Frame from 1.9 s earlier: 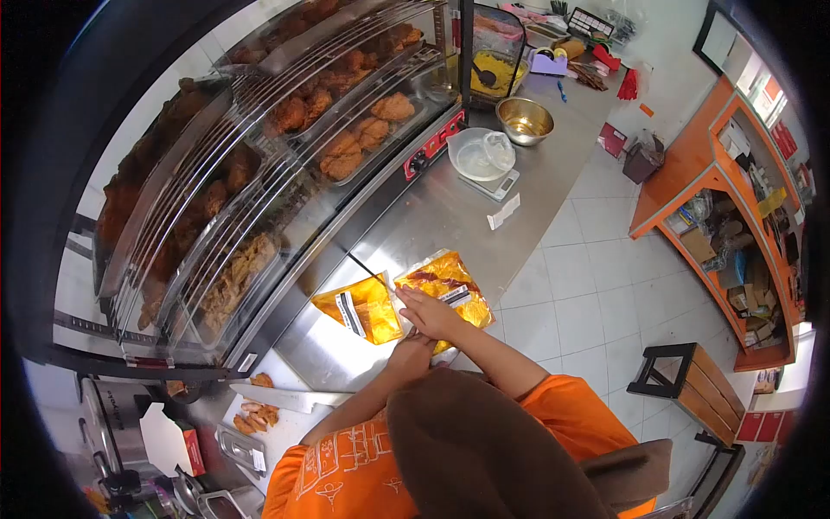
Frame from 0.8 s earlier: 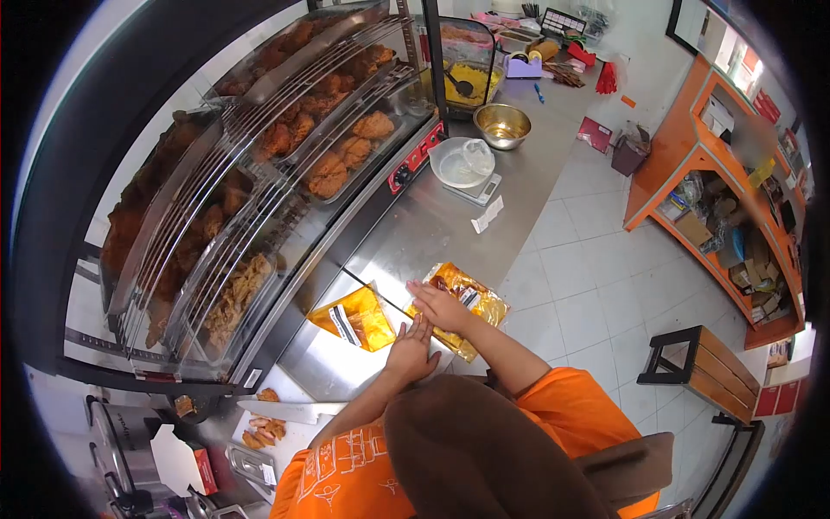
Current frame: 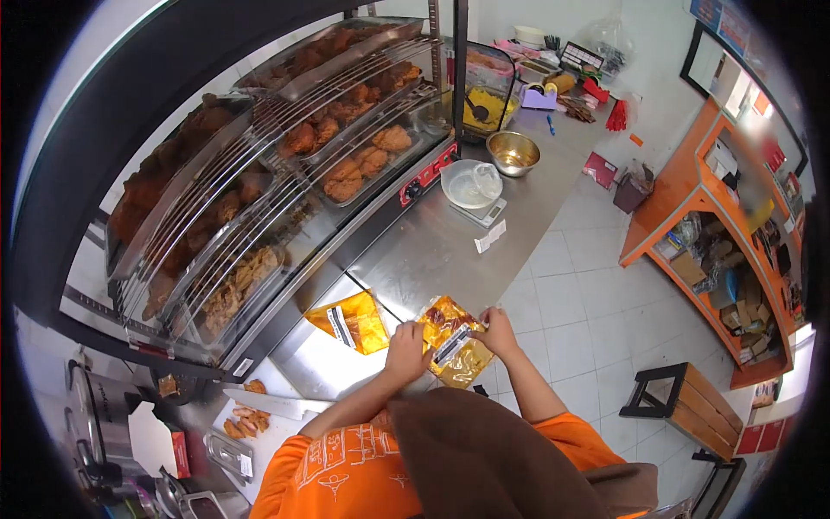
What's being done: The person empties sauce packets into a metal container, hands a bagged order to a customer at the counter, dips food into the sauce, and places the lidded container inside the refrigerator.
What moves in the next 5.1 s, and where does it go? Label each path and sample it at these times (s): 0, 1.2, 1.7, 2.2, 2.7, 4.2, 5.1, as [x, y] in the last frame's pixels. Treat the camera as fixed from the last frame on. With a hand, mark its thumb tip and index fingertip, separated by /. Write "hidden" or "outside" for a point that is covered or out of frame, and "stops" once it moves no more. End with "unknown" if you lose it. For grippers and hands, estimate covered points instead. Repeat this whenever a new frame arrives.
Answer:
orange plastic sauce packet: [454, 340] [283, 446] [226, 517] [216, 506] [227, 512] [198, 483] [187, 485]
left hand: [433, 348]/[423, 324] [292, 455]/[294, 444] outside/[213, 511] [222, 508]/[225, 503] [229, 512]/[233, 505] outside outside
right hand: [471, 334]/[483, 317] [294, 456]/[285, 427] [227, 518]/[217, 500] [207, 514]/[206, 505] [212, 515]/[213, 510] [206, 502]/[203, 501] [205, 511]/[207, 508]

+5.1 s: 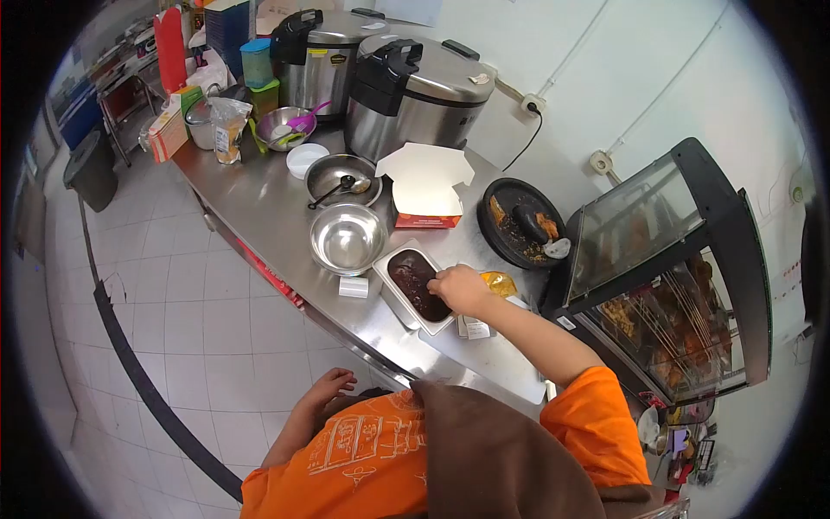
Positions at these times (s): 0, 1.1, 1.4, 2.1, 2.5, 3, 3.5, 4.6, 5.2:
orange plastic sauce packet: [497, 284] [569, 363] [600, 483] outside outside outside outside hidden hidden
orange plastic sauce packet: [589, 392] [589, 392] [589, 392] [648, 417] [669, 510] outside outside hidden hidden
left hand: [350, 374]/[351, 374] [462, 383]/[464, 386] [574, 409]/[564, 404] [644, 421]/[648, 411] [671, 508]/[678, 500] outside outside/[664, 518] [647, 501]/[645, 500] outside
right hand: [439, 293]/[439, 293] [600, 355]/[598, 327] [616, 492]/[623, 496] outside outside outside outside outside [645, 494]/[643, 492]

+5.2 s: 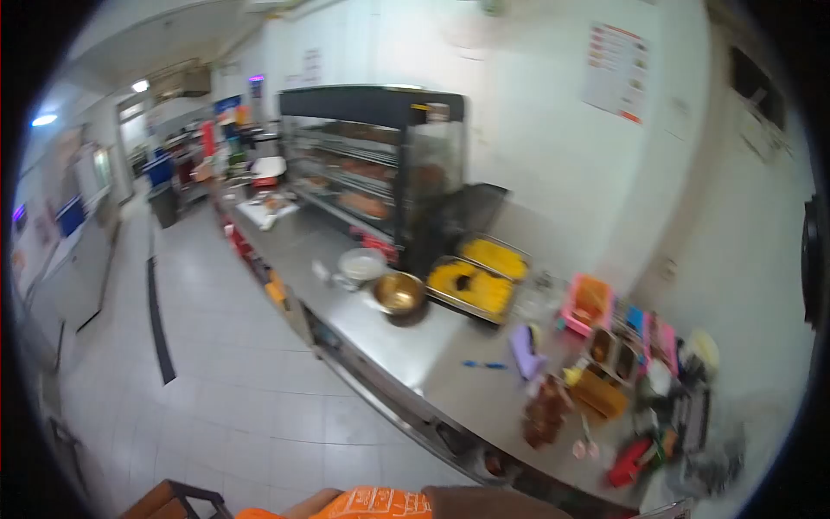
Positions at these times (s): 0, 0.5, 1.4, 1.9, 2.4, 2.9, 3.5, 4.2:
metal lid with white label: [260, 198] [260, 198] [260, 198] [260, 197] [259, 182] [262, 185] [267, 189] [260, 172]
small black ladle: hidden hidden hidden [243, 177] [243, 177] [241, 177] [236, 161] [227, 175]
left hand: [357, 475]/[354, 479] [260, 423]/[263, 430] [199, 331]/[201, 337] [206, 225]/[208, 229] [224, 191]/[227, 194] [230, 181]/[229, 182] [225, 166]/[225, 167] [219, 179]/[218, 179]
right hand: [474, 466]/[475, 465] [357, 406]/[363, 408] [227, 249]/[225, 251] [259, 202]/[262, 204] [262, 183]/[263, 184] [263, 188]/[266, 188] [269, 192]/[271, 192] [262, 173]/[264, 174]

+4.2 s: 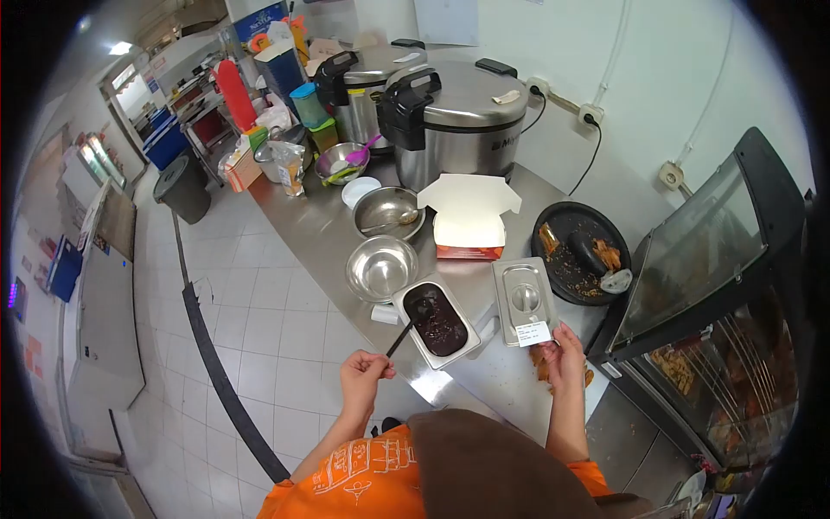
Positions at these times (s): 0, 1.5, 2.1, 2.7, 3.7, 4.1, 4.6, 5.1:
rectangular metal sauce container: [437, 320] [287, 369] [149, 426] [117, 466] [98, 484] hidden hidden hidden
metal lid with white label: [525, 300] [274, 363] [141, 425] [110, 466] hidden hidden hidden hidden
small black ladle: [407, 330] [311, 420] [160, 448] [116, 463] [97, 482] hidden hidden hidden
left hand: [383, 357]/[381, 359] [274, 400]/[271, 390] [143, 439]/[145, 435] [115, 470]/[116, 470] unknown
right hand: [557, 329]/[553, 320] [295, 373]/[298, 365] [142, 425]/[145, 420] [106, 456]/[111, 453] unknown

